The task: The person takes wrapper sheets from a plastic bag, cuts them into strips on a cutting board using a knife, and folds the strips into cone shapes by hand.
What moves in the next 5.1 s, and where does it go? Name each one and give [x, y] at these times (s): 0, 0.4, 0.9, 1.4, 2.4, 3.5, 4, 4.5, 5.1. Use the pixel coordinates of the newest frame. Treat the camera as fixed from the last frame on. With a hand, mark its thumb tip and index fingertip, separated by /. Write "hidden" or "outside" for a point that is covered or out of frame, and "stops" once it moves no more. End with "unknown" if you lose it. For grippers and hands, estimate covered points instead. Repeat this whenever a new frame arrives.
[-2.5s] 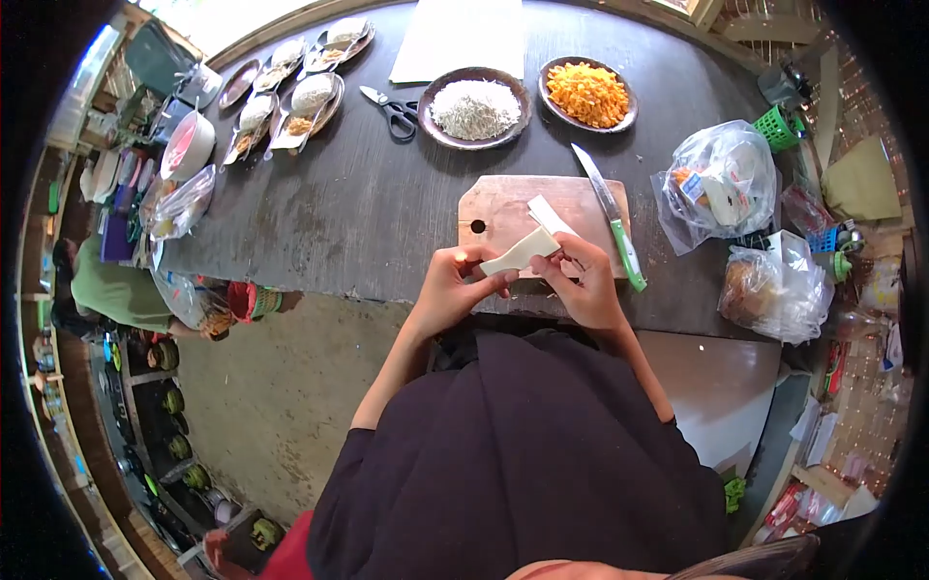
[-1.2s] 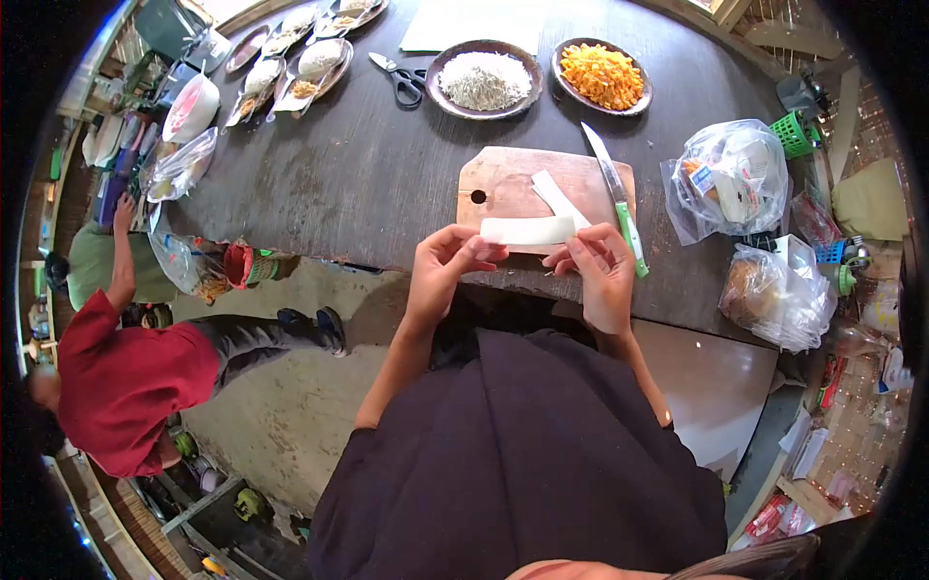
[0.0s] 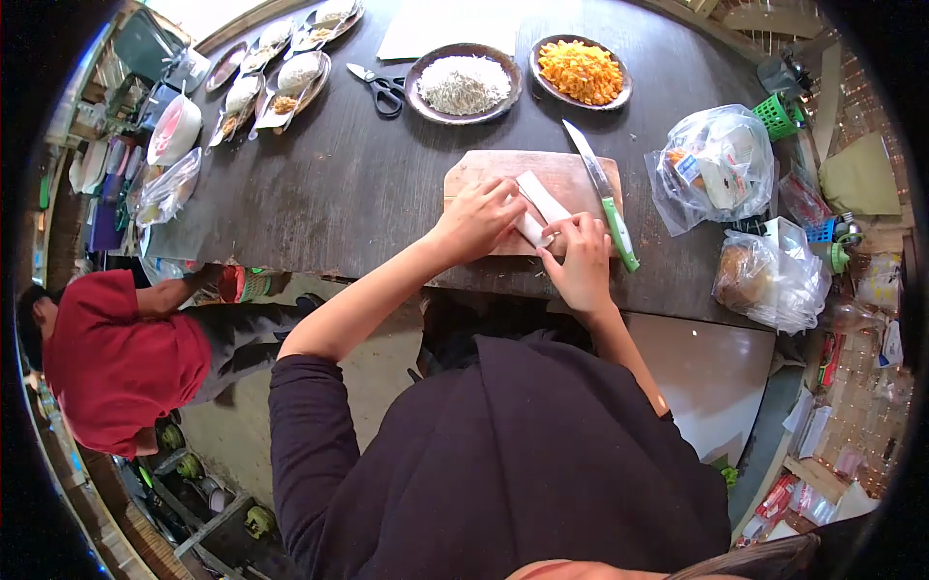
green-handled knife: [605, 194] [605, 194] [605, 194] [607, 194] [543, 231] [532, 242] [518, 230] [531, 238] [539, 241]
wide white wrapper piece: [530, 228] [530, 228] [517, 214] [514, 220] stops
left hand: [508, 224]/[524, 204] [512, 227]/[529, 210] [501, 227]/[506, 217] [517, 267]/[519, 221] [506, 255]/[505, 221] [504, 241]/[494, 219] stops
right hand: [542, 248]/[552, 231] [543, 247]/[553, 228] [536, 242]/[535, 230] [609, 223]/[625, 207] [571, 277]/[556, 233] [568, 273]/[537, 239] [557, 263]/[524, 226] [567, 267]/[539, 232] [574, 272]/[550, 236]

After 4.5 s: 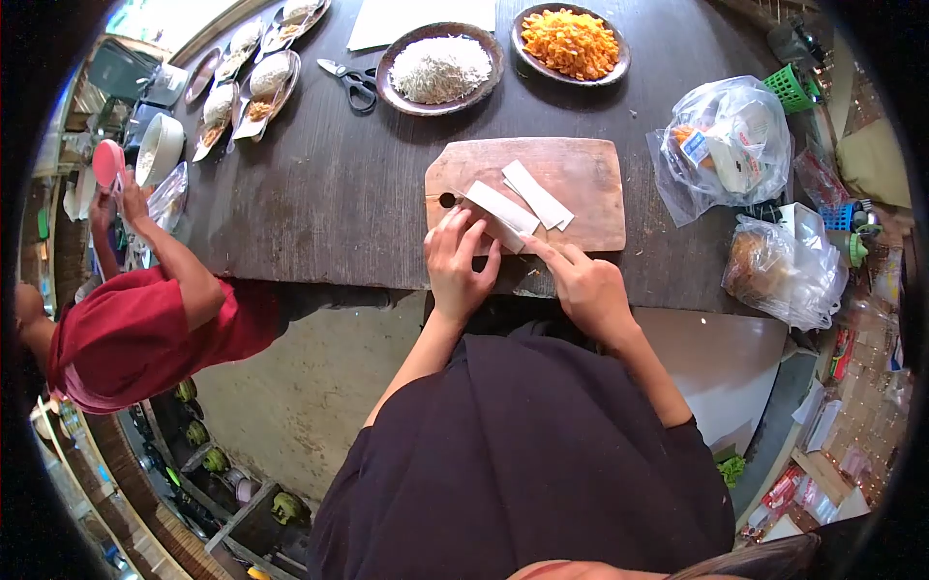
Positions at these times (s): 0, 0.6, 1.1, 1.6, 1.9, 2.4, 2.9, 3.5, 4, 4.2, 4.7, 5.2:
green-handled knife: [520, 236] [529, 239] [548, 251] [564, 265] [566, 265] [583, 279] [570, 269] [546, 247] [526, 235] [515, 228] [502, 220] [605, 178]
left hand: [492, 240]/[481, 219] [494, 240]/[483, 218] [494, 239]/[484, 217] [495, 239]/[485, 216] [496, 240]/[486, 206] [497, 240]/[487, 214] [502, 237]/[483, 217] [502, 237]/[483, 218] [501, 238]/[482, 221] [501, 237]/[482, 220] [501, 238]/[482, 219] [521, 258]/[501, 211]
right hand: [561, 266]/[527, 232] [568, 271]/[539, 236] [581, 286]/[555, 248] [595, 299]/[571, 263] [597, 299]/[574, 266] [608, 310]/[591, 278] [596, 302]/[577, 269] [584, 284]/[553, 246] [562, 259]/[533, 228] [550, 250]/[522, 221] [536, 246]/[507, 216] [609, 205]/[607, 158]

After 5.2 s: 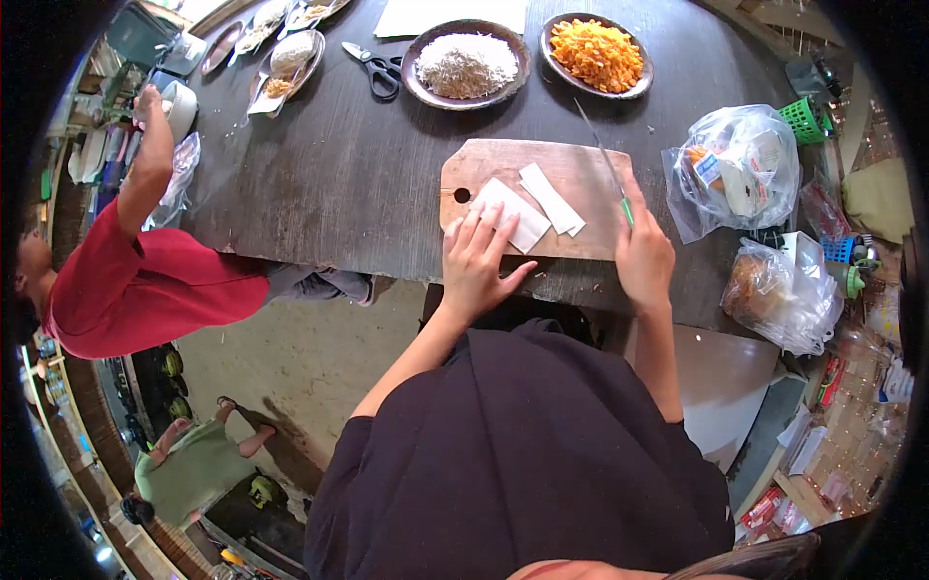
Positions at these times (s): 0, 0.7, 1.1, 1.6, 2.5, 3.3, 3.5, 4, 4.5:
wide white wrapper piece: [512, 215] [508, 213] [509, 213] [506, 221] [496, 198] [463, 178] [456, 149] [512, 220] [515, 240]
left hand: [531, 259]/[516, 211] [522, 255]/[515, 228] [518, 252]/[515, 234] [507, 256]/[508, 248] [493, 177]/[488, 169] [449, 151]/[450, 146] [452, 138]/[451, 133] [517, 253]/[516, 243] [502, 260]/[502, 247]
right hand: [621, 216]/[625, 170] [538, 251]/[542, 212] [538, 253]/[547, 216] [530, 258]/[529, 249] [531, 255]/[532, 249] [546, 252]/[550, 251] [556, 219]/[563, 217] [524, 257]/[528, 255] [524, 255]/[529, 252]

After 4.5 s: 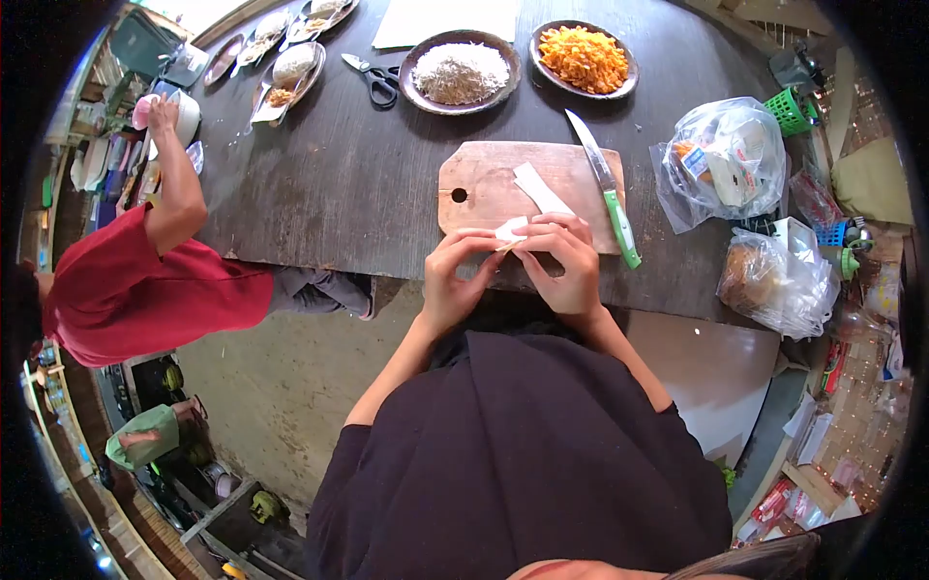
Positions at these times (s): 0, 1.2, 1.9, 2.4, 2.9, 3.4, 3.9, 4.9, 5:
wide white wrapper piece: [511, 232] [399, 385] [366, 433] [355, 428] [405, 375] [488, 247] [508, 216] [475, 206] [469, 212]
narrow white wrapper strips: [541, 193] [541, 193] [541, 193] [541, 193] [541, 193] [541, 193] [541, 193] [564, 176] [562, 175]
left hand: [499, 254]/[498, 240] [419, 400]/[379, 374] [360, 439]/[345, 415] [338, 433]/[329, 419] [377, 377]/[368, 369] [454, 249]/[451, 243] [482, 223]/[477, 209] [462, 219]/[454, 212] [461, 222]/[455, 216]
right hand: [520, 246]/[524, 241] [398, 376]/[406, 375] [370, 427]/[366, 411] [371, 421]/[371, 417] [436, 374]/[434, 365] [524, 250]/[528, 245] [541, 218]/[542, 210] [574, 193]/[576, 184] [573, 189]/[573, 181]

